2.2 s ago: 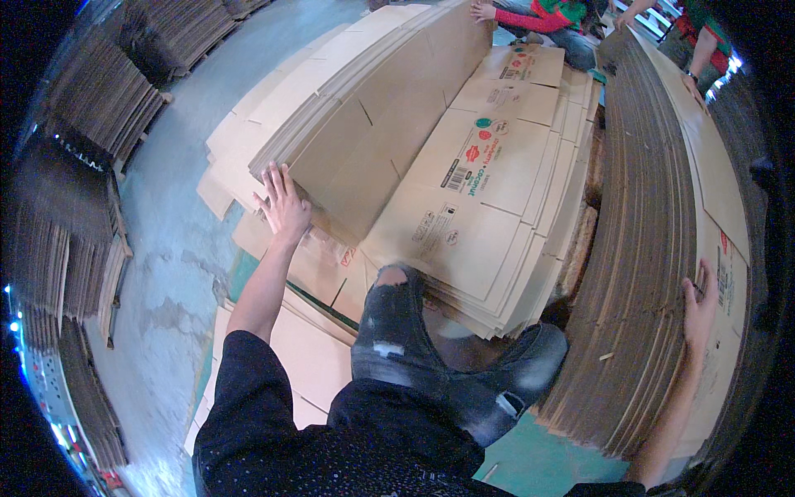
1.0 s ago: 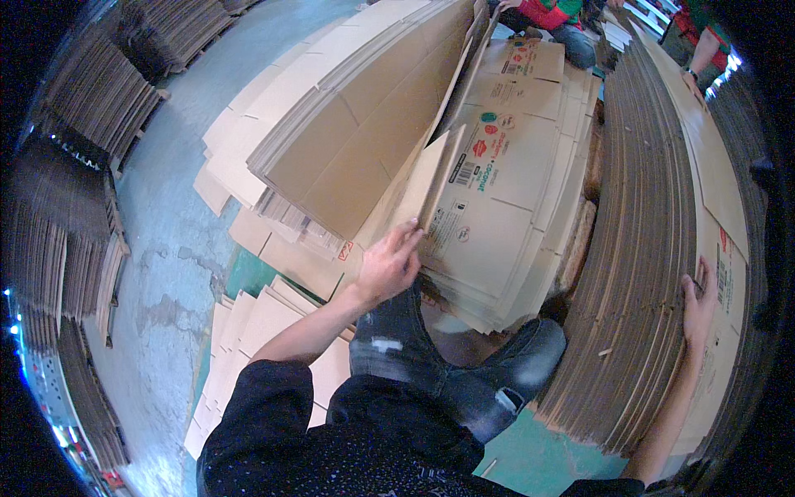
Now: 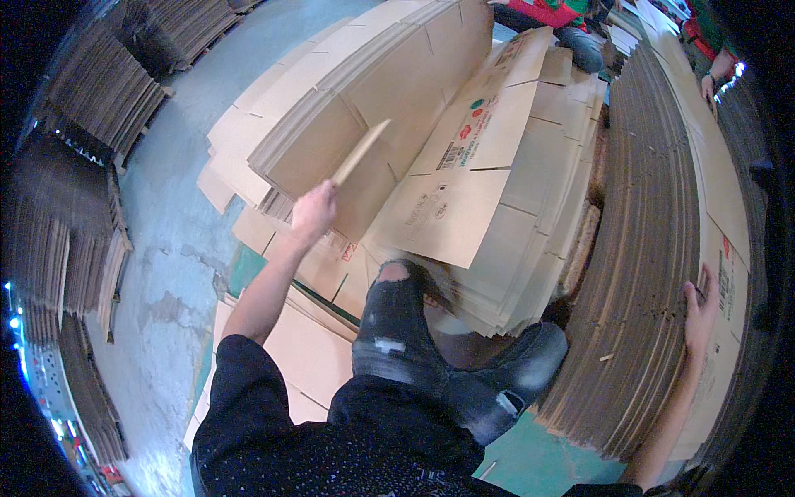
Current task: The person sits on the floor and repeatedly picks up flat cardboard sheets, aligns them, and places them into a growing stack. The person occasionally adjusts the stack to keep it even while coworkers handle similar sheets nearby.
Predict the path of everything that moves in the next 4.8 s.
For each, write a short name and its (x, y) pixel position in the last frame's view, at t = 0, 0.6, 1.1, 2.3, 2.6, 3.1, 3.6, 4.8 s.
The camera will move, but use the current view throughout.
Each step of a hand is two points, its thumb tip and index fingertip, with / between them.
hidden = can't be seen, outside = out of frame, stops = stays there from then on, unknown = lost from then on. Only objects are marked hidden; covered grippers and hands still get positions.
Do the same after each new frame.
flat printed cardboard sheet: (391, 118) (465, 149) (460, 144) (460, 144) (460, 144) (460, 144) hidden hidden
flat printed cardboard sheet: hidden (380, 120) (380, 120) (380, 120) (381, 124) (406, 131) (480, 152) (480, 152)
flat printed cardboard sheet: hidden hidden hidden hidden hidden hidden (378, 122) (421, 121)
left hand: (337, 196)/(332, 186) (447, 288)/(445, 263) (300, 190)/(292, 159) (300, 193)/(295, 164) (310, 199)/(305, 172) (343, 207)/(343, 183) (318, 187)/(302, 159) (385, 227)/(386, 208)

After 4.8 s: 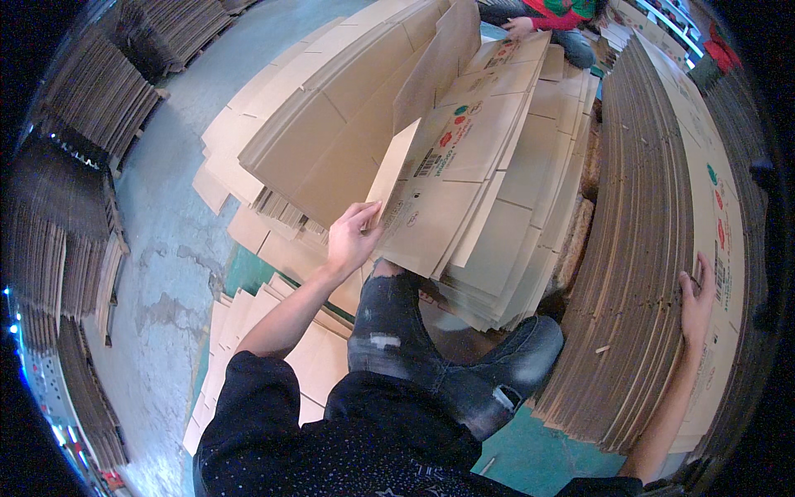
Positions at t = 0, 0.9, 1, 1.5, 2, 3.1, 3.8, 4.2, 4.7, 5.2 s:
flat printed cardboard sheet: (412, 118) (420, 122) (423, 118) (455, 128) (458, 157) (458, 157) (458, 157) (458, 157) hidden hidden
flat printed cardboard sheet: (342, 130) (342, 130) (342, 130) (342, 130) (342, 130) (342, 130) (397, 118) (421, 134) (440, 149) (449, 144)
left hand: (378, 224)/(379, 204) (403, 240)/(405, 217) (401, 241)/(402, 218) (402, 257)/(405, 235) (306, 189)/(288, 166) (279, 197)/(266, 172) (342, 192)/(332, 184) (384, 224)/(356, 189) (416, 253)/(401, 226) (407, 255)/(397, 228)

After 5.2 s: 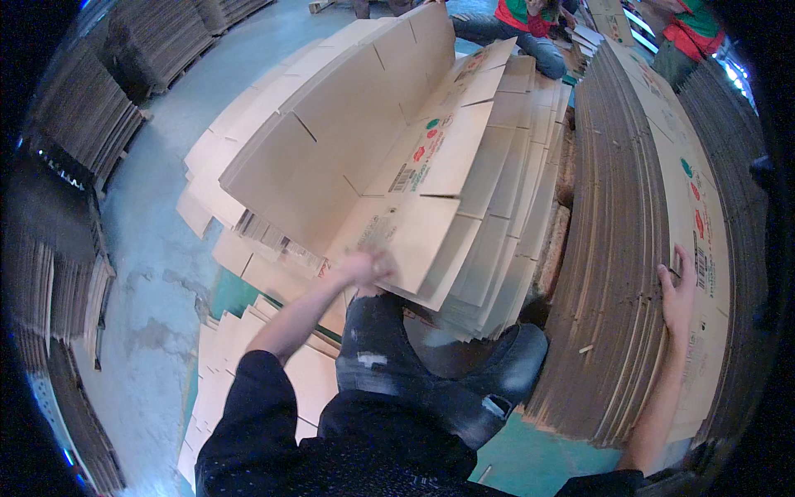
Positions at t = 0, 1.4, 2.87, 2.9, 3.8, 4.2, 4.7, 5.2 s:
flat printed cardboard sheet: (425, 162) (425, 181) stops
flat stained cardboard sheet: (335, 137) (335, 137) (341, 137) (340, 137) (346, 141) (351, 133) (347, 131) (392, 142)
left hand: (389, 272)/(378, 246) (276, 201)/(259, 180) (251, 190)/(259, 186) (245, 190)/(251, 186) (230, 201)/(227, 201) (245, 199)/(244, 210) (252, 194)/(253, 205) (264, 259)/(254, 241)

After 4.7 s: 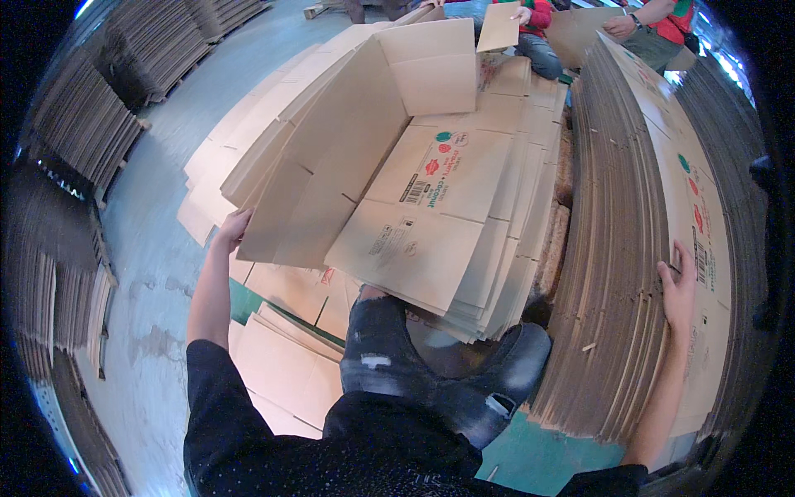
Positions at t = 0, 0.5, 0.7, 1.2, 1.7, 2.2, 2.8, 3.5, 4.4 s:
flat stained cardboard sheet: (348, 137) (392, 148) (388, 139) (366, 154) (325, 149) (254, 269) (297, 291) (293, 308) (295, 388)
flat printed cardboard sheet: hidden hidden hidden hidden hidden hidden (332, 141) (332, 141) (346, 157)
left hand: (254, 202)/(255, 212) (268, 266)/(258, 248) (258, 265)/(255, 262) (257, 255)/(260, 255) (311, 270)/(313, 270) (133, 395)/(135, 396) (347, 386)/(317, 352) (289, 415)/(272, 391) (267, 213)/(263, 203)

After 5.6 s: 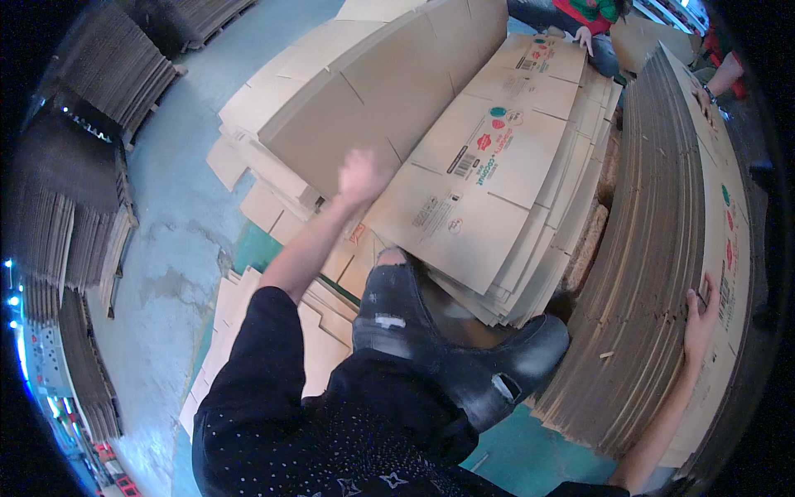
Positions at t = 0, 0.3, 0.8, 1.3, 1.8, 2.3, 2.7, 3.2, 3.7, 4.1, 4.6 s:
flat printed cardboard sheet: (385, 99) (385, 99) (400, 106) (406, 103) (411, 95) (450, 124) (450, 124) (450, 124) hidden hidden hidden
flat printed cardboard sheet: hidden hidden hidden hidden hidden (386, 106) (386, 106) (391, 114) (456, 142) (455, 134) (455, 134)
left hand: (384, 175)/(372, 154) (302, 165)/(289, 130) (326, 164)/(319, 143) (307, 153)/(306, 143) (305, 161)/(301, 139) (341, 187)/(328, 164) (282, 166)/(265, 135) (321, 170)/(309, 154) (411, 227)/(410, 215) (287, 166)/(273, 135) (319, 184)/(304, 152)

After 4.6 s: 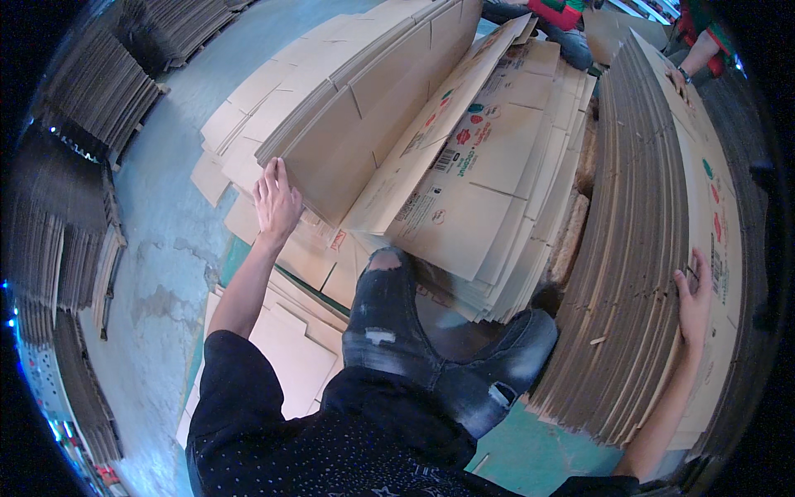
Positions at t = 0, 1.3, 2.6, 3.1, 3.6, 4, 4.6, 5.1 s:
flat printed cardboard sheet: (366, 114) (430, 140) (430, 140) hidden hidden hidden hidden hidden
flat printed cardboard sheet: hidden (357, 116) (374, 125) (425, 141) hidden hidden hidden hidden
flat printed cardboard sheet: hidden hidden hidden (356, 117) (421, 130) (426, 140) stops
flat printed cardboard sheet: hidden hidden hidden hidden (345, 114) (345, 114) (345, 114) (369, 120)
left hand: (295, 191)/(279, 160) (281, 176)/(267, 146) (367, 194)/(375, 197) (282, 161)/(270, 139) (360, 198)/(359, 170) (280, 166)/(258, 137) (300, 169)/(290, 149) (359, 184)/(360, 180)

